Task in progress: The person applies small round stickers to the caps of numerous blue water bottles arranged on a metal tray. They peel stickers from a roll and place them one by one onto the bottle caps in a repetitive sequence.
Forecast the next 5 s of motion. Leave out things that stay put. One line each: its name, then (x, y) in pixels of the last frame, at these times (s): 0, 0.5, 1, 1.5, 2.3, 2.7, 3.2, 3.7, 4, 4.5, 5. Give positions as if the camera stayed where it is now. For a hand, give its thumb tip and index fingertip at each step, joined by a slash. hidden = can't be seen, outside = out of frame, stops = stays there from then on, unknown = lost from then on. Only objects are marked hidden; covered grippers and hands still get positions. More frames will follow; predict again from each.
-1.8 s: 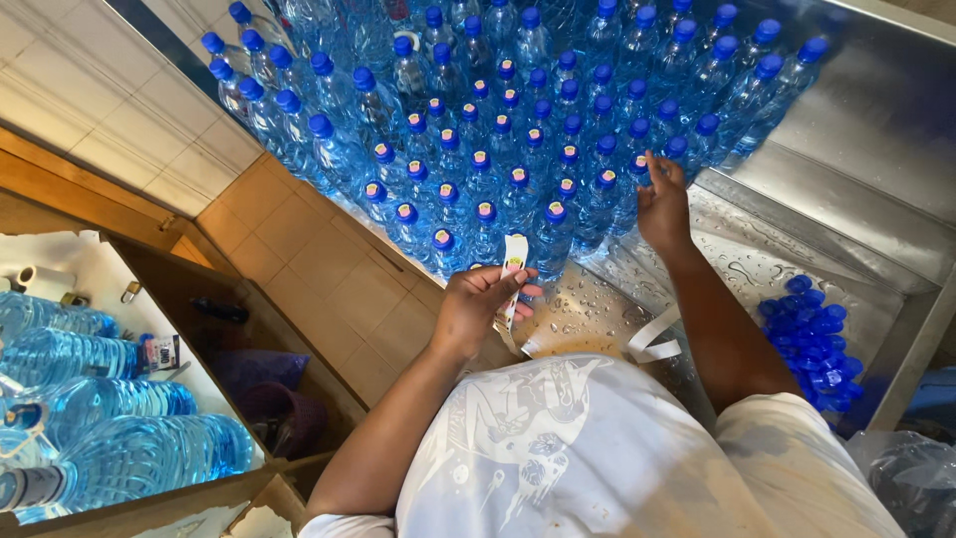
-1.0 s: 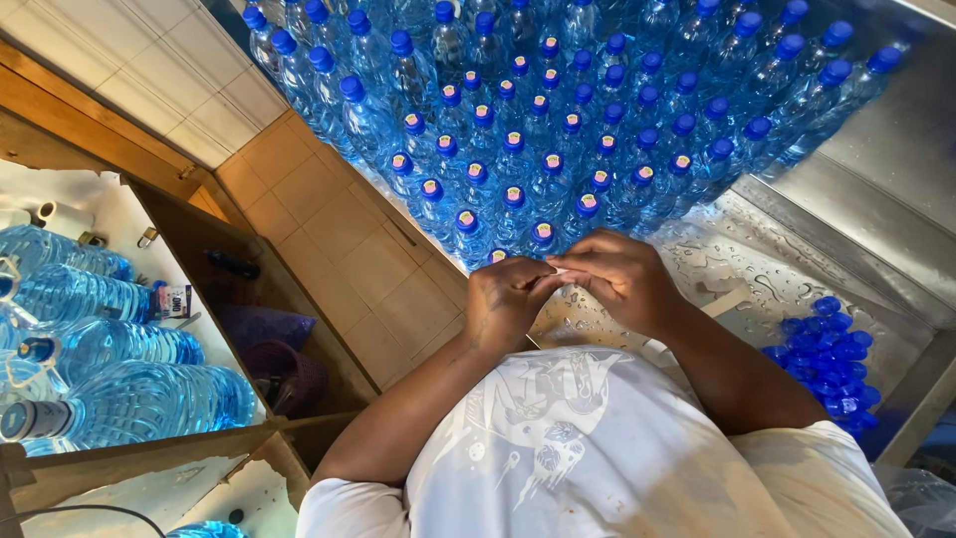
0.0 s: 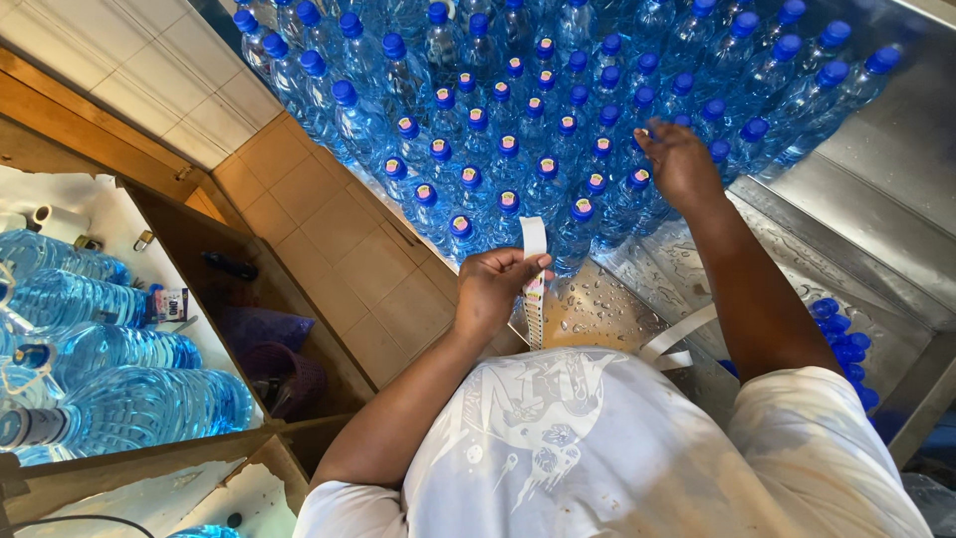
white sticker backing strip: (535, 266) (536, 272) (556, 287) (566, 267) (568, 279) (560, 267) (558, 269) (556, 271) (552, 268) (553, 286) (570, 266)
small round sticker: hidden hidden hidden (575, 250) (651, 156) (680, 119) (681, 115) (681, 117) (679, 119) stops
left hand: (546, 262)/(545, 266) (545, 259)/(531, 259) (562, 284)/(566, 267) (556, 281)/(563, 245) (563, 293)/(571, 274) (560, 271)/(561, 262) (560, 270)/(561, 263) (560, 269)/(559, 261) (554, 274)/(555, 263) (556, 263)/(559, 257) (567, 283)/(582, 265)
right hand: (651, 152)/(633, 136) (553, 257)/(548, 234) (569, 272)/(555, 261) (588, 282)/(577, 234) (656, 158)/(651, 147) (722, 165)/(679, 117) (710, 158)/(682, 115) (717, 171)/(679, 115) (712, 159)/(681, 118) (561, 261)/(552, 239) (607, 258)/(595, 243)

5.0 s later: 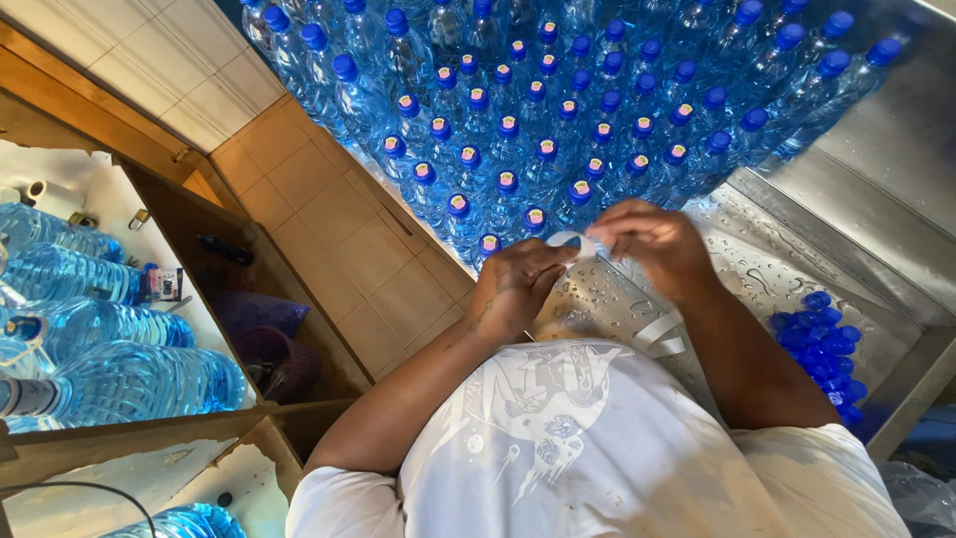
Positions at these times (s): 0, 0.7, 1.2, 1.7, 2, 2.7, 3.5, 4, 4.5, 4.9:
white sticker backing strip: (571, 251) (559, 254) (543, 251) (562, 280) (569, 259) (567, 245) (559, 257) (547, 248) (555, 266) (567, 244)
small round sticker: (593, 235) (719, 139) stops
small round sticker: hidden hidden hidden hidden (573, 251) (591, 223) (717, 91) (712, 98) stops
small round sticker: hidden hidden hidden hidden hidden hidden hidden hidden (560, 263) (711, 138)
left hand: (567, 267)/(583, 250) (561, 265)/(561, 251) (544, 248)/(547, 247) (566, 281)/(566, 253) (561, 269)/(568, 251) (559, 271)/(569, 244) (560, 271)/(556, 253) (545, 266)/(543, 257) (557, 269)/(563, 257) (558, 273)/(561, 258)
right hand: (608, 244)/(596, 229) (712, 159)/(714, 133) (719, 145)/(741, 118) (564, 257)/(559, 239) (580, 245)/(570, 238) (605, 229)/(596, 219) (748, 131)/(710, 87) (623, 175)/(627, 166) (568, 259)/(557, 251) (715, 137)/(712, 130)

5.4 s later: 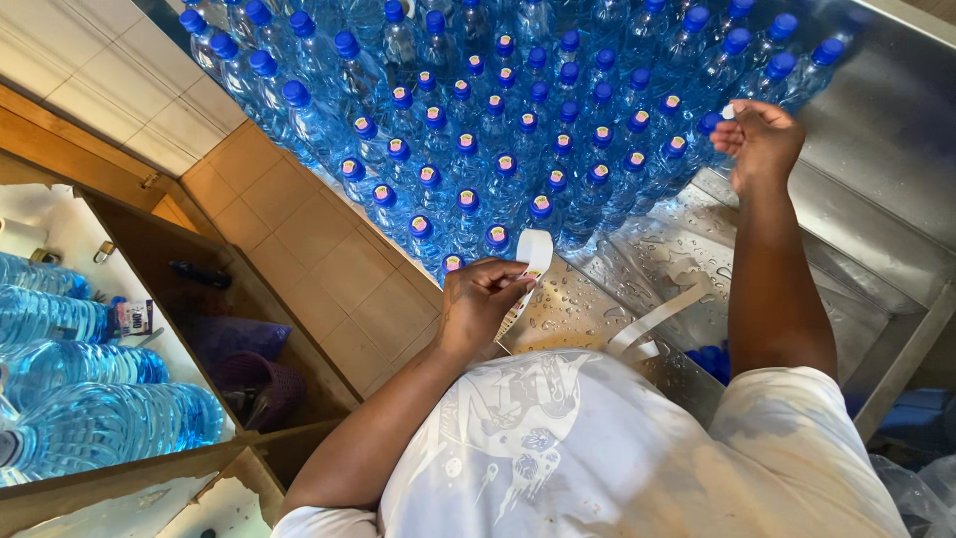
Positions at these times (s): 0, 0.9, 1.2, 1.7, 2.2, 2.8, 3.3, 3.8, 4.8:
white sticker backing strip: (533, 262) (524, 262) (507, 269) (502, 280) (519, 266) (517, 267) (515, 265) (515, 266) (509, 280)
small round sticker: (727, 112) (710, 109) (546, 233) (523, 259) (546, 271) (716, 114) (717, 122) (715, 119) (704, 125)
left hand: (532, 277)/(533, 270) (526, 272)/(519, 243) (516, 261)/(518, 245) (521, 268)/(517, 262) (538, 281)/(541, 275) (532, 282)/(533, 264) (530, 278)/(533, 263) (531, 277)/(533, 263) (520, 289)/(479, 211)
right hand: (740, 106)/(732, 100) (720, 148)/(714, 106) (559, 291)/(582, 215) (541, 275)/(557, 213) (554, 274)/(556, 253) (727, 116)/(719, 113) (724, 119)/(721, 117) (713, 116)/(727, 114) (510, 290)/(508, 262)

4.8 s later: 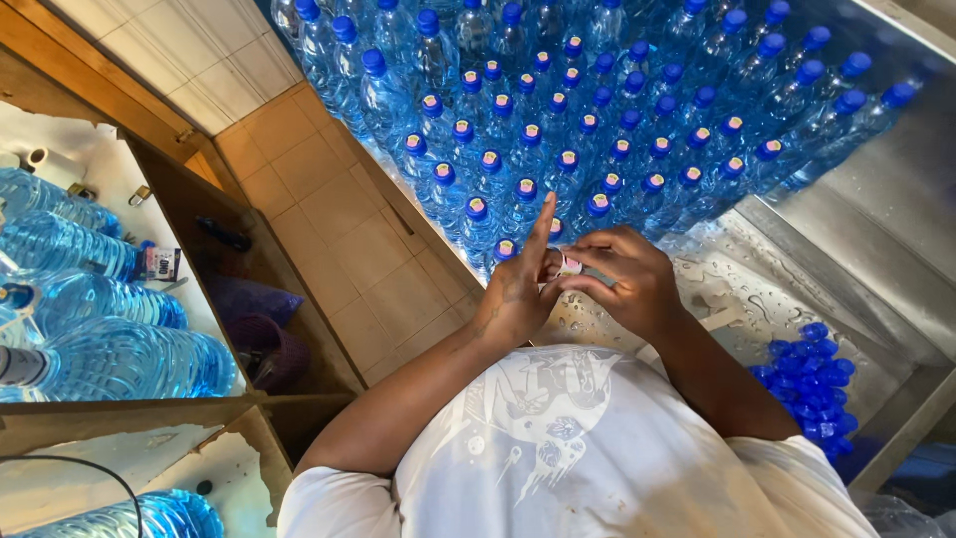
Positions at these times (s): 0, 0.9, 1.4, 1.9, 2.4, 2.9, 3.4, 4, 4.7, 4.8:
white sticker backing strip: (563, 267) (565, 269) (559, 251) (497, 251) (500, 251) (502, 256) (519, 263) (533, 232) (521, 233) (522, 234)
small round sticker: (571, 265) (569, 268) (583, 242) (640, 111) (633, 116) stops
small round sticker: hidden hidden hidden hidden hidden hidden (519, 240) (547, 201) (667, 97) (668, 97)
left hand: (572, 279)/(546, 196) (566, 271)/(548, 205) (555, 270)/(552, 216) (500, 236)/(487, 215) (500, 241)/(480, 213) (502, 244)/(475, 237) (527, 254)/(503, 235) (514, 251)/(533, 226) (514, 250)/(515, 231) (515, 251)/(516, 231)
right hand: (562, 278)/(565, 250) (567, 277)/(563, 257) (595, 236)/(590, 238) (665, 125)/(641, 102) (656, 132)/(633, 112) (654, 133)/(644, 110) (523, 249)/(513, 224) (567, 209)/(555, 201) (681, 120)/(662, 97) (684, 119)/(663, 95)

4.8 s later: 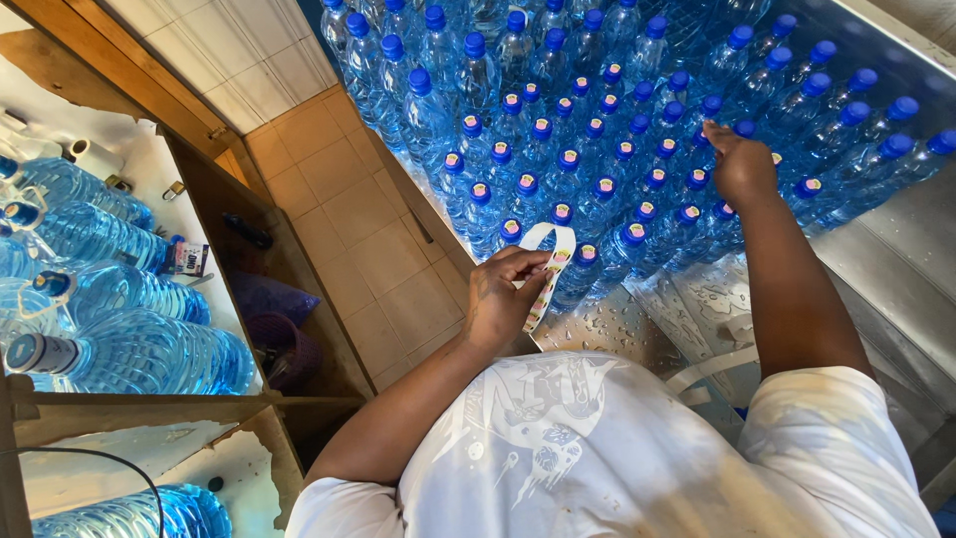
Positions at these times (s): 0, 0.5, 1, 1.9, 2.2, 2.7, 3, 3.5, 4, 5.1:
white sticker backing strip: (559, 259) (561, 257) (563, 264) (567, 274) (567, 260) (561, 249) (561, 251) (544, 256) (554, 266) (543, 241)
small round sticker: hidden hidden hidden (573, 264) (648, 169) (749, 119) (751, 120) (742, 128) stops
small round sticker: hidden hidden hidden hidden hidden hidden hidden hidden (563, 260) (639, 119)
left hand: (550, 274)/(553, 255) (555, 270)/(553, 254) (563, 265)/(564, 255) (569, 271)/(575, 266) (560, 272)/(566, 265) (558, 261)/(557, 249) (557, 260)/(555, 248) (547, 249)/(537, 244) (560, 270)/(558, 259) (543, 253)/(539, 238)
right hand: (722, 151)/(702, 126) (726, 156)/(708, 129) (559, 270)/(554, 236) (579, 269)/(572, 257) (657, 164)/(656, 160) (752, 154)/(745, 113) (756, 168)/(742, 117) (667, 142)/(676, 119) (558, 271)/(558, 252) (668, 141)/(636, 120)

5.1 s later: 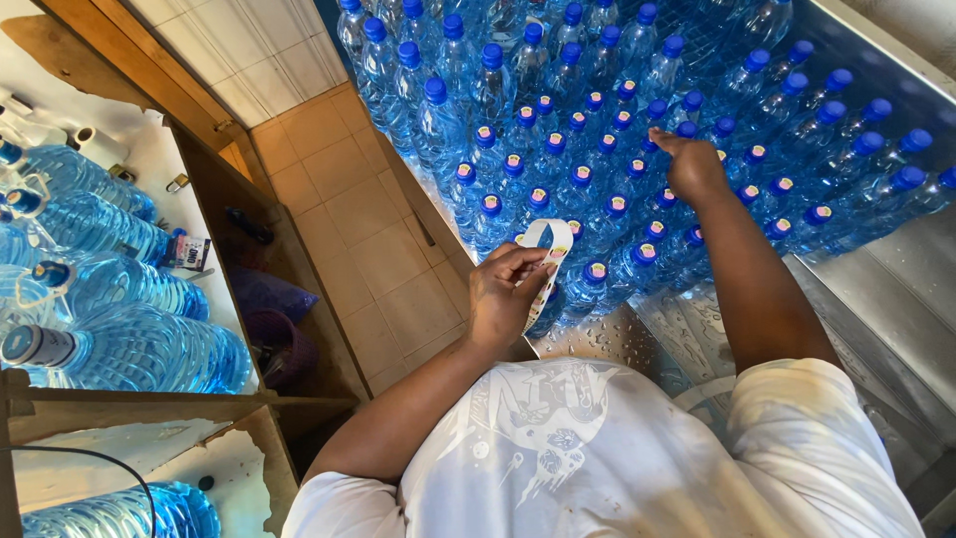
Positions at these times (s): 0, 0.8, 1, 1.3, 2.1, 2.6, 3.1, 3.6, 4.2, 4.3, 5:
white sticker backing strip: (554, 256) (550, 253) (553, 289) (551, 291) (558, 266) (554, 264) (537, 276) (539, 303) (564, 259) (560, 258) (543, 250)
small round sticker: hidden (544, 260) (558, 297) (559, 299) (682, 133) (683, 121) (686, 131) (686, 131) (686, 131) hidden hidden
small round sticker: hidden hidden hidden hidden hidden hidden hidden (552, 280) (602, 185) (632, 137) (651, 99)
left hand: (554, 267)/(550, 252) (551, 268)/(541, 262) (563, 277)/(558, 271) (562, 279)/(556, 276) (563, 270)/(555, 264) (559, 269)/(551, 261) (543, 269)/(533, 263) (560, 275)/(553, 270) (554, 273)/(559, 259) (553, 271)/(557, 257) (542, 262)/(541, 250)
right hand: (680, 159)/(648, 136) (569, 264)/(569, 234) (562, 283)/(551, 263) (571, 273)/(555, 268) (678, 130)/(674, 119) (707, 151)/(678, 131) (705, 150)/(685, 121) (549, 285)/(543, 267) (616, 187)/(609, 186) (641, 137)/(637, 135) (672, 129)/(644, 102)

